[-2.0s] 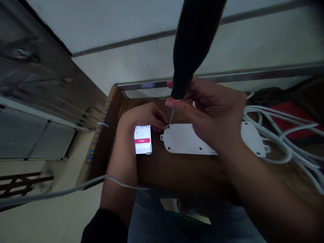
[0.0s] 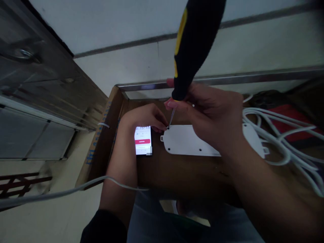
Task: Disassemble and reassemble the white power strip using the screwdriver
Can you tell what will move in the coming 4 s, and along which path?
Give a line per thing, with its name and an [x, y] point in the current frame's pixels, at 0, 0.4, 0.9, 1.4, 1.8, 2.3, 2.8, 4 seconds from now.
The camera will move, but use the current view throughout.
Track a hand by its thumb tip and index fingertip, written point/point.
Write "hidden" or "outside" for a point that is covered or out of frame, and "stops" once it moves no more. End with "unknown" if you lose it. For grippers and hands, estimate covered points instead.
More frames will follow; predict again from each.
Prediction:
black and yellow screwdriver: [187, 65] [191, 65] [193, 67] [190, 68] [192, 68] [191, 69] [187, 68] [176, 68]
left hand: [166, 130]/[166, 130] [166, 130]/[166, 130] [166, 130]/[166, 130] [166, 130]/[167, 129] [166, 130]/[167, 130] [166, 129]/[167, 129] [169, 128]/[172, 125] [175, 125]/[173, 120]
right hand: [171, 105]/[167, 94] [174, 101]/[172, 88] [172, 103]/[173, 86] [172, 107]/[173, 88] [172, 103]/[179, 89] [171, 104]/[177, 88] [171, 104]/[170, 92] [171, 105]/[169, 85]

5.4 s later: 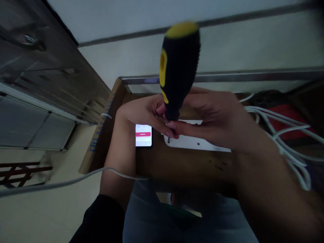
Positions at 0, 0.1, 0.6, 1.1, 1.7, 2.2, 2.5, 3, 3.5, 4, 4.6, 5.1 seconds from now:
black and yellow screwdriver: [176, 93] [172, 96] [166, 117] [177, 112] [173, 124] [182, 128] [175, 121] [166, 132] [166, 118] [177, 114] [177, 110] [165, 118]
left hand: [170, 142]/[174, 135] [173, 144]/[171, 133] [179, 142]/[165, 139] [185, 151]/[170, 124] [181, 149]/[168, 124] [180, 148]/[168, 132] [181, 149]/[167, 135] [170, 141]/[168, 134] [168, 139]/[168, 137] [166, 138]/[171, 136] [170, 136]/[165, 126] [174, 144]/[168, 129]
right hand: [169, 127]/[165, 121] [171, 133]/[161, 122] [150, 130]/[161, 85] [173, 132]/[167, 71] [155, 122]/[165, 86] [152, 123]/[168, 80] [146, 121]/[157, 82] [123, 136]/[135, 97] [123, 88]/[151, 69] [143, 100]/[158, 63] [144, 108]/[156, 80] [132, 111]/[149, 81]

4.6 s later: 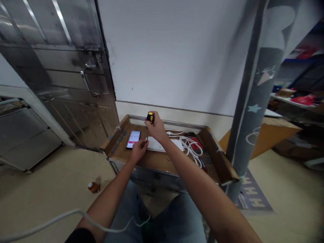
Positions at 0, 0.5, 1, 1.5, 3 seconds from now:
right hand: [142, 119]/[146, 116] [140, 119]/[144, 116] [143, 118]/[147, 115] [145, 117]/[149, 114] [149, 115]/[154, 112]

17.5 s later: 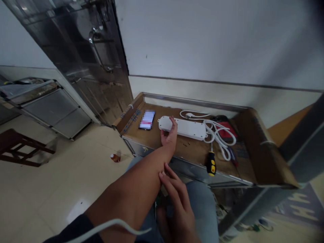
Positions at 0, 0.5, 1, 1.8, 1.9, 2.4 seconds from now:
left hand: [168, 135]/[172, 125] [173, 136]/[179, 122] [161, 131]/[171, 116] [162, 125]/[171, 112] [162, 125]/[171, 111] [161, 122]/[168, 119]
right hand: [168, 202]/[159, 178] [164, 188]/[157, 168] [195, 131]/[199, 121] [196, 129]/[199, 119] [196, 128]/[199, 118] [196, 133]/[198, 123]

